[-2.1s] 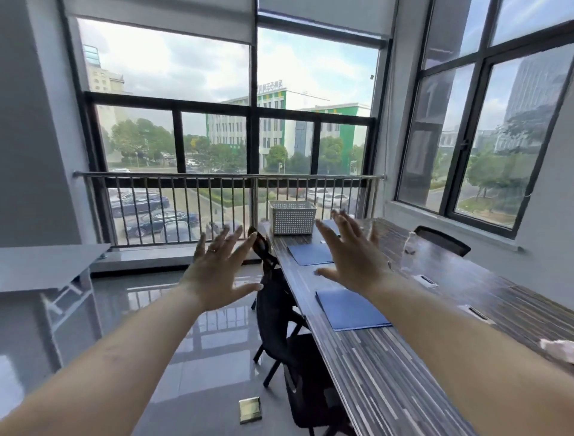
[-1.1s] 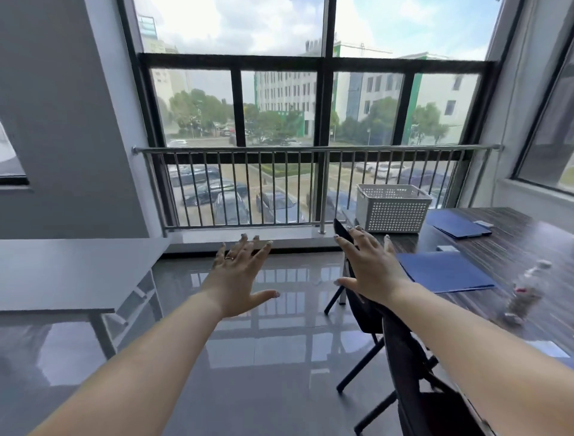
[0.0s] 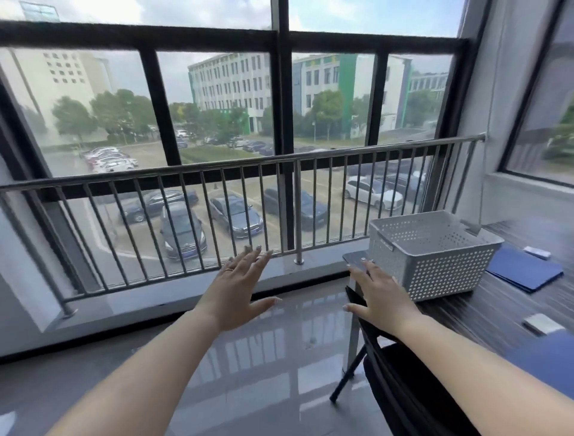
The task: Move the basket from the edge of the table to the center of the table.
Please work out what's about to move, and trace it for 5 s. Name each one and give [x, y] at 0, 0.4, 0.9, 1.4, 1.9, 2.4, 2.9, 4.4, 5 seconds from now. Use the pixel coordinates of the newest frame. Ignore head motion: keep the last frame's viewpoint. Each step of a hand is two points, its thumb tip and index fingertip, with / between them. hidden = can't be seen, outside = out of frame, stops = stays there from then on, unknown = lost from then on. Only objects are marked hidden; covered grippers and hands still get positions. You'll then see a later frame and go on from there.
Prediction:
white perforated plastic basket: [434, 255] [434, 255] [434, 255] [420, 257] [435, 265] [489, 285] outside hidden hidden
left hand: [280, 297]/[269, 246] [322, 245]/[318, 215] [374, 222]/[372, 195] [392, 222]/[398, 201] [398, 224]/[411, 222] [434, 230]/[455, 229] [490, 312]/[513, 311] unknown
right hand: [343, 302]/[351, 261] [376, 267]/[396, 244] [419, 249]/[450, 243] [427, 251]/[438, 246] [442, 258]/[445, 256] [484, 285]/[485, 281] outside unknown

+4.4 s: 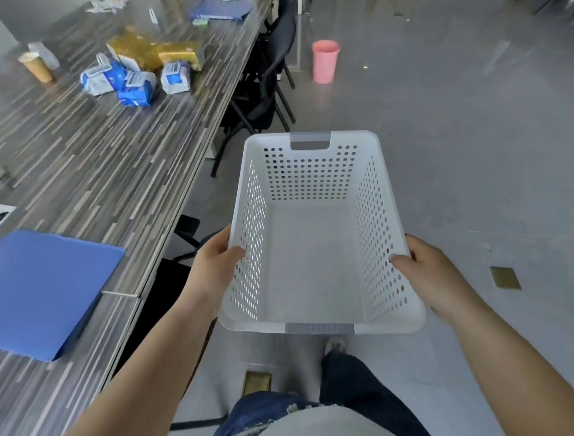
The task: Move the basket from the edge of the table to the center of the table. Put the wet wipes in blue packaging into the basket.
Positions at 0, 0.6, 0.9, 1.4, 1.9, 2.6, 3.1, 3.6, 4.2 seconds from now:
white perforated plastic basket: [316, 234] [301, 102] [270, 88] [190, 80] [149, 89] [99, 92] [79, 103] [77, 107] [84, 111]
left hand: [240, 256]/[262, 237] [260, 121]/[271, 92] [236, 107]/[241, 83] [168, 102]/[160, 76] [136, 104]/[122, 83] [86, 101]/[65, 84] [54, 115]/[35, 102] [53, 117]/[38, 104] [39, 50]/[9, 54]
right hand: [393, 257]/[378, 253] [352, 97]/[342, 98] [315, 80]/[309, 77] [228, 64]/[217, 61] [179, 64]/[169, 69] [124, 61]/[116, 68] [106, 71]/[98, 73] [103, 73]/[97, 77] [113, 38]/[105, 41]

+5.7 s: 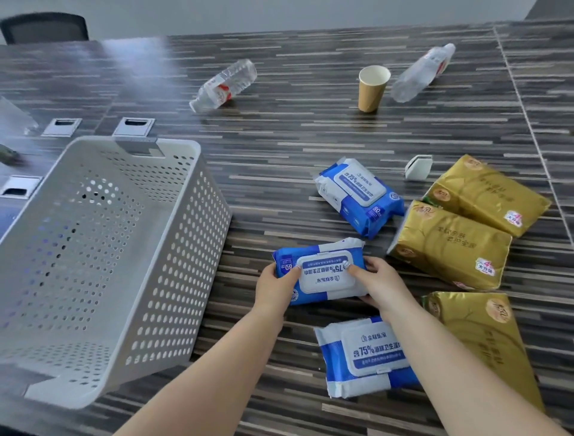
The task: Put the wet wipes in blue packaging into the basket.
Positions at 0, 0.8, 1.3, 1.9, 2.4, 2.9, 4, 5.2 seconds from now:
blue wet wipes pack: [320, 272] [270, 248] [166, 241] outside outside [0, 250] outside [126, 214]
left hand: [299, 268]/[281, 263] [239, 250]/[223, 242] [86, 262]/[100, 240] outside/[30, 243] outside/[4, 208] outside outside [112, 212]/[122, 222]
right hand: [345, 265]/[357, 256] [309, 237]/[323, 219] [221, 214]/[272, 164] outside/[72, 126] [28, 258]/[77, 219] [56, 258]/[94, 215] [8, 253]/[47, 208] [135, 214]/[156, 209]

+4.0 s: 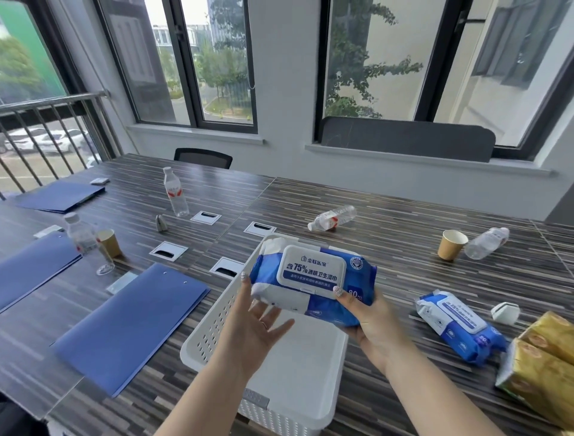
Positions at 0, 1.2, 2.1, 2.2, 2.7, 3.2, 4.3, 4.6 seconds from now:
blue wet wipes pack: [312, 280] [292, 291] [295, 302] [296, 303] [296, 304] [301, 307] stops
left hand: [255, 277]/[275, 284] [281, 287]/[276, 296] [284, 303]/[277, 311] [285, 303]/[279, 313] [286, 299]/[281, 312] [287, 269]/[289, 268] outside outside
right hand: [335, 293]/[336, 274] [299, 292]/[308, 293] [301, 307]/[309, 306] [301, 307]/[309, 306] [300, 305]/[313, 310] [312, 269]/[316, 262] outside outside

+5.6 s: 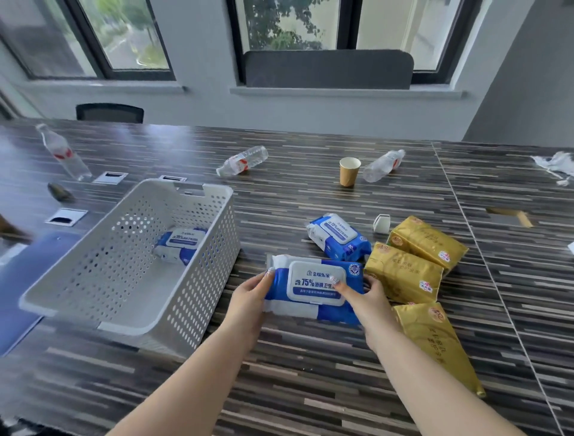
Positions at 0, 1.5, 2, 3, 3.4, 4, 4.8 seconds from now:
blue wet wipes pack: [314, 289] [149, 216] [122, 223] [166, 274] [171, 276] [166, 274] [168, 267]
left hand: [275, 274]/[283, 277] [112, 215]/[118, 214] [94, 215]/[111, 217] [161, 264]/[161, 285] [160, 270]/[163, 285] [156, 266]/[157, 273] [154, 204]/[159, 198]
right hand: [331, 277]/[356, 275] [211, 225]/[210, 224] [189, 223]/[183, 225] [167, 274]/[186, 275] [176, 281]/[196, 279] [174, 273]/[196, 276] [180, 204]/[192, 195]

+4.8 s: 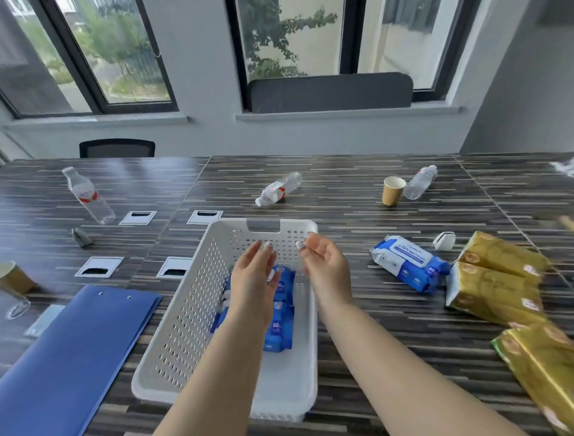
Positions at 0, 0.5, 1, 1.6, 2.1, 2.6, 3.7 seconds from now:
blue wet wipes pack: [410, 263] [410, 263] [410, 263] [412, 262] [410, 262] [412, 257] [415, 278]
left hand: [271, 250]/[267, 241] [397, 240]/[385, 232] [405, 233]/[386, 231] [399, 238]/[376, 235] [398, 245]/[397, 245] [378, 241]/[377, 245] [359, 277]/[366, 274]
right hand: [300, 247]/[305, 235] [438, 264]/[442, 258] [437, 261]/[445, 260] [425, 265]/[435, 267] [424, 265]/[430, 266] [434, 261]/[441, 255] [480, 273]/[481, 271]

